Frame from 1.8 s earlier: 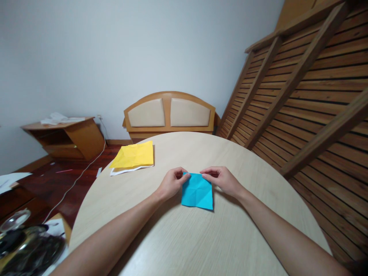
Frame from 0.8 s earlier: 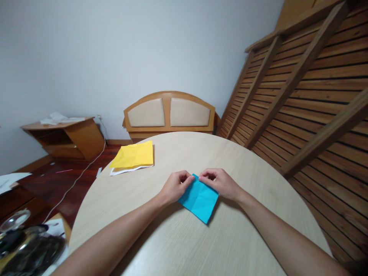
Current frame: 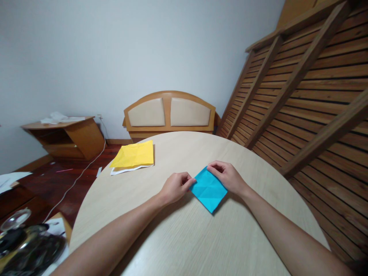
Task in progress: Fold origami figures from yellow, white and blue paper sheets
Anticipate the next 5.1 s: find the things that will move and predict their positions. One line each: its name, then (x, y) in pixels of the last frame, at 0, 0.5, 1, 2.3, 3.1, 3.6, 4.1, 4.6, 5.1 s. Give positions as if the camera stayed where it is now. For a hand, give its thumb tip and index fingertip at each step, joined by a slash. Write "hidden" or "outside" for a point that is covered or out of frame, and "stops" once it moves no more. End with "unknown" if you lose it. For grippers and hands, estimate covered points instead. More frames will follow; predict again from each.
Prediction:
blue origami paper: (209, 189) (207, 187) (197, 183) (196, 182) (195, 185) (195, 185) stops
left hand: (196, 179)/(192, 187) (198, 195)/(204, 185) (196, 201)/(200, 186) (197, 188)/(197, 191) (194, 182)/(191, 185) (185, 181)/(183, 184) (185, 178)/(186, 177) (189, 183)/(194, 179) (190, 185)/(194, 181)
right hand: (206, 167)/(206, 171) (205, 169)/(204, 170) (205, 181)/(201, 182) (202, 191)/(201, 189) (200, 189)/(201, 190) (201, 182)/(205, 187) (200, 176)/(198, 171) (198, 176)/(193, 174) (198, 183)/(192, 175)

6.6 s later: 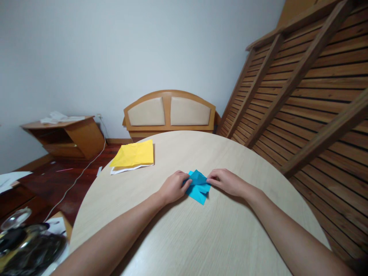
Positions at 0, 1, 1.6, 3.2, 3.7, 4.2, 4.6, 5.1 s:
left hand: (192, 181)/(191, 183) (180, 182)/(187, 180) (195, 190)/(198, 182) (194, 193)/(200, 193) (198, 202)/(192, 196) (193, 199)/(195, 194) (191, 194)/(195, 191) (190, 198)/(194, 190)
right hand: (206, 181)/(207, 186) (202, 177)/(201, 174) (202, 176)/(198, 175) (201, 188)/(195, 185) unknown

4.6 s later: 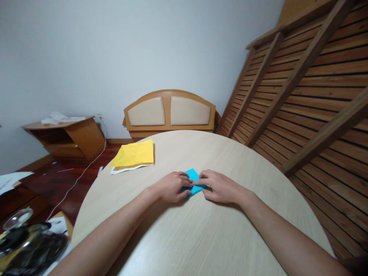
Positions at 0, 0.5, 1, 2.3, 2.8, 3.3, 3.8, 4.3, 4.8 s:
blue origami paper: (193, 182) (193, 182) (189, 182) (192, 182) (193, 181) (194, 181) (194, 181) (192, 178) (194, 168)
left hand: (190, 193)/(195, 190) (190, 197)/(194, 188) (186, 190)/(190, 187) (190, 200)/(196, 184) (190, 199)/(194, 183) (190, 198)/(194, 183) (190, 198)/(194, 181) (190, 195)/(194, 182) (184, 166)/(183, 165)
right hand: (205, 191)/(194, 189) (209, 190)/(211, 193) (196, 188)/(193, 189) (203, 189)/(194, 186) (204, 177)/(199, 176) (208, 179)/(198, 173) (205, 175)/(198, 175) (204, 174)/(198, 175) (203, 168)/(202, 169)

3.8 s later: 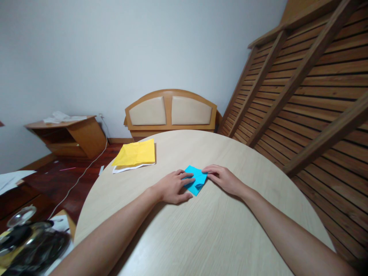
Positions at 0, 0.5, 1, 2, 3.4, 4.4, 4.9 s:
blue origami paper: (196, 180) (195, 177) (196, 168) (194, 166) (196, 178) (195, 183) (196, 185)
left hand: (192, 198)/(196, 181) (193, 194)/(196, 181) (187, 165)/(186, 165) (189, 164)/(195, 166) (193, 172)/(192, 174) (195, 173)/(198, 176) (196, 173)/(197, 178)
right hand: (208, 174)/(201, 174) (206, 174)/(201, 175) (205, 167)/(205, 169) (206, 169)/(198, 165) (202, 183)/(201, 179) (199, 177)/(192, 170) (197, 176)/(193, 173)

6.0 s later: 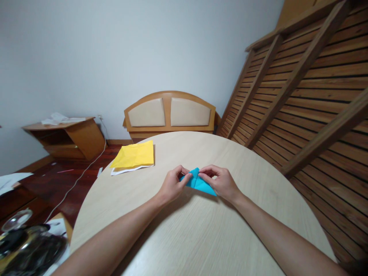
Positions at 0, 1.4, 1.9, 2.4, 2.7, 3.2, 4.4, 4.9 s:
left hand: (194, 173)/(190, 178) (193, 176)/(192, 173) (194, 177)/(199, 173) (194, 178)/(198, 173) (194, 176)/(197, 174) (194, 176)/(196, 175) stops

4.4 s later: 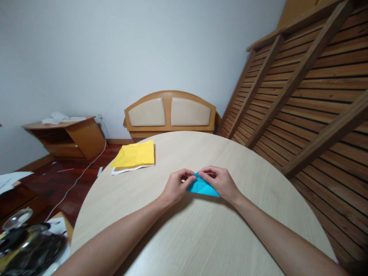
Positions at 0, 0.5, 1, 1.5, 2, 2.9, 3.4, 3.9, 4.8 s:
blue origami paper: (201, 186) (200, 185) (200, 185) (199, 184) (200, 186) (203, 183) (204, 175) (203, 173) (205, 187)
left hand: (196, 177)/(197, 178) (195, 176)/(196, 177) (196, 176)/(197, 177) (194, 175)/(198, 172) (195, 177)/(199, 173) (196, 177)/(195, 176) (196, 179)/(193, 171) (192, 168)/(191, 174) (194, 192)/(199, 190)
right hand: (198, 173)/(198, 175) (198, 174)/(197, 175) (199, 173)/(199, 176) (198, 174)/(196, 170) (198, 176)/(195, 171) (199, 171)/(199, 172) (206, 164)/(206, 164) (207, 163)/(207, 163) (200, 176)/(200, 179)

